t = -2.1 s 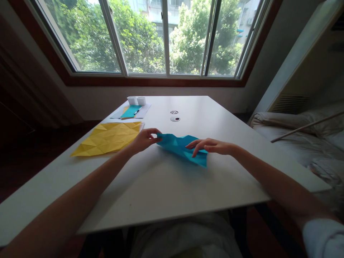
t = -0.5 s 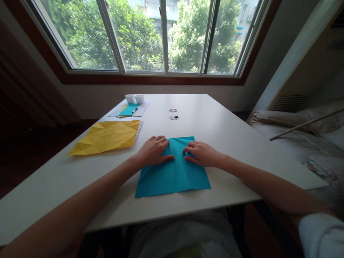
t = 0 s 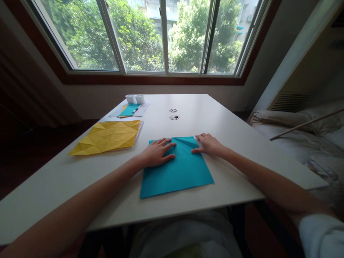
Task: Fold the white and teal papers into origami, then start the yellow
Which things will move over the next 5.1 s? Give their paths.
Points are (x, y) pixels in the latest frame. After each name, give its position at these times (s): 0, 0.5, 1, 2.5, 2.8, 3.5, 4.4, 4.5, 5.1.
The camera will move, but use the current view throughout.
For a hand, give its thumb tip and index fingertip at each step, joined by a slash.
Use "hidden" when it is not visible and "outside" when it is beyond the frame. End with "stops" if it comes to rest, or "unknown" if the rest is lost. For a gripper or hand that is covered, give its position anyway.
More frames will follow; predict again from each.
left hand: (175, 157)/(176, 144) (175, 156)/(176, 144) (175, 157)/(172, 140) (177, 156)/(180, 147) (178, 156)/(180, 148) (178, 157)/(180, 148) (178, 157)/(181, 148) (178, 157)/(181, 148) (169, 147)/(172, 143)
right hand: (191, 153)/(193, 138) (189, 146)/(190, 134) (189, 151)/(180, 152) (174, 138)/(176, 131) (177, 141)/(178, 134) (192, 153)/(189, 140) (174, 140)/(175, 130) (174, 139)/(175, 130) (179, 152)/(176, 148)

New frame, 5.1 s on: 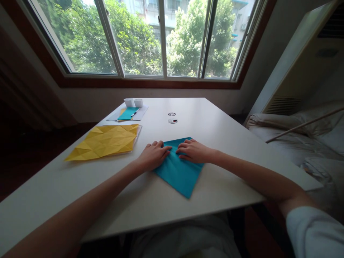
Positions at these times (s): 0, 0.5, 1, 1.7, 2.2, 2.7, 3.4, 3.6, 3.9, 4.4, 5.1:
teal creased origami paper: (180, 165) (182, 154) (180, 150) (179, 148) (178, 147) (177, 146) stops
left hand: (169, 152)/(172, 148) (170, 156)/(171, 157) (170, 156)/(175, 149) (174, 162)/(174, 150) (175, 162)/(173, 148) (175, 166)/(174, 148) unknown
right hand: (180, 156)/(176, 153) (181, 154)/(175, 147) (187, 153)/(180, 146) (200, 151)/(189, 149) (200, 154)/(191, 148) (190, 149)/(193, 149) (183, 151)/(187, 143) (185, 152)/(180, 153) (186, 160)/(179, 160) (185, 167)/(176, 166) (182, 178)/(173, 160)

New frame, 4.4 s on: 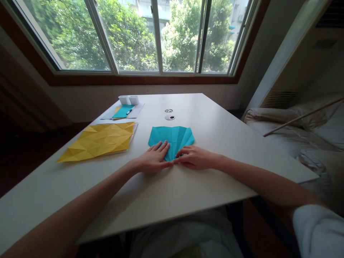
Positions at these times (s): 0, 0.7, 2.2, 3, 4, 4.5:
teal creased origami paper: (173, 141) (172, 141) (176, 143) (187, 160) (183, 166) (180, 167)
right hand: (182, 163)/(172, 164) (178, 175)/(169, 158) (183, 156)/(179, 146) (182, 159)/(176, 153) (182, 162)/(175, 153) (182, 162)/(177, 152)

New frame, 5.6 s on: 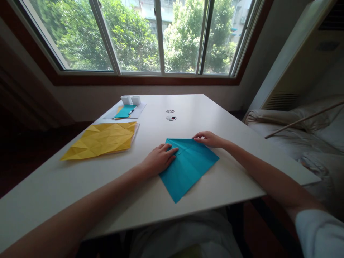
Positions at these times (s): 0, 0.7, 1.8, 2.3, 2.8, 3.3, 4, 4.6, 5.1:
left hand: (175, 156)/(179, 149) (175, 156)/(179, 149) (173, 156)/(179, 150) (174, 156)/(180, 150) (175, 156)/(180, 149) (176, 156)/(177, 146) (176, 155)/(177, 146) (176, 156)/(177, 146) (173, 154)/(171, 145)
right hand: (194, 139)/(192, 140) (191, 151)/(186, 152) (182, 148)/(180, 140) (167, 140)/(167, 136) (170, 143)/(170, 136) (178, 151)/(177, 141) (198, 160)/(188, 141) (214, 162)/(204, 142) (203, 157)/(194, 147)

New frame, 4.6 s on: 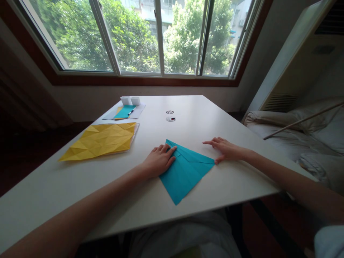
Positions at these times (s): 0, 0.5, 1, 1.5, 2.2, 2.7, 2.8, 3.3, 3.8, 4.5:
teal creased origami paper: (184, 170) (182, 164) (180, 149) (175, 141) (181, 145) (183, 146) (183, 146) (182, 145) stops
left hand: (176, 157)/(177, 148) (173, 155)/(171, 146) (165, 151)/(162, 150) (169, 153)/(165, 156) (178, 164)/(183, 161) (178, 167)/(185, 164) (178, 168)/(184, 164) (178, 168)/(185, 164) (179, 169)/(183, 161) (174, 177)/(187, 171)
right hand: (213, 163)/(203, 143) (202, 159)/(193, 148) (178, 179)/(167, 167) (189, 153)/(189, 150) (192, 157)/(184, 158) (197, 159)/(189, 154) (199, 154)/(190, 148) (192, 147)/(191, 131) (189, 150)/(185, 148) (185, 162)/(186, 149)

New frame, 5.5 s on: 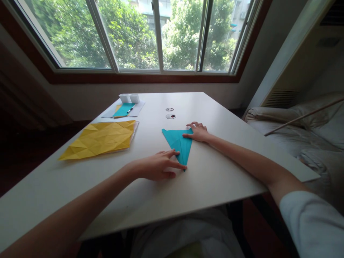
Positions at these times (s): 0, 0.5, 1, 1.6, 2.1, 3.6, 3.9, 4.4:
teal creased origami paper: (180, 144) (180, 143) (178, 142) (192, 138) (199, 150) (187, 144) (189, 141) (193, 140)
left hand: (173, 176)/(187, 169) (173, 176)/(186, 170) (172, 176)/(185, 170) (172, 156)/(178, 152) (173, 156)/(175, 157) (180, 159)/(174, 154) (174, 158)/(174, 146) (180, 165)/(174, 147)
right hand: (183, 136)/(187, 126) (189, 126)/(195, 120) (188, 153)/(179, 150) (185, 153)/(182, 147) (191, 140)/(188, 140) (189, 143)/(190, 145) (188, 147)/(187, 145) (178, 156)/(176, 142)

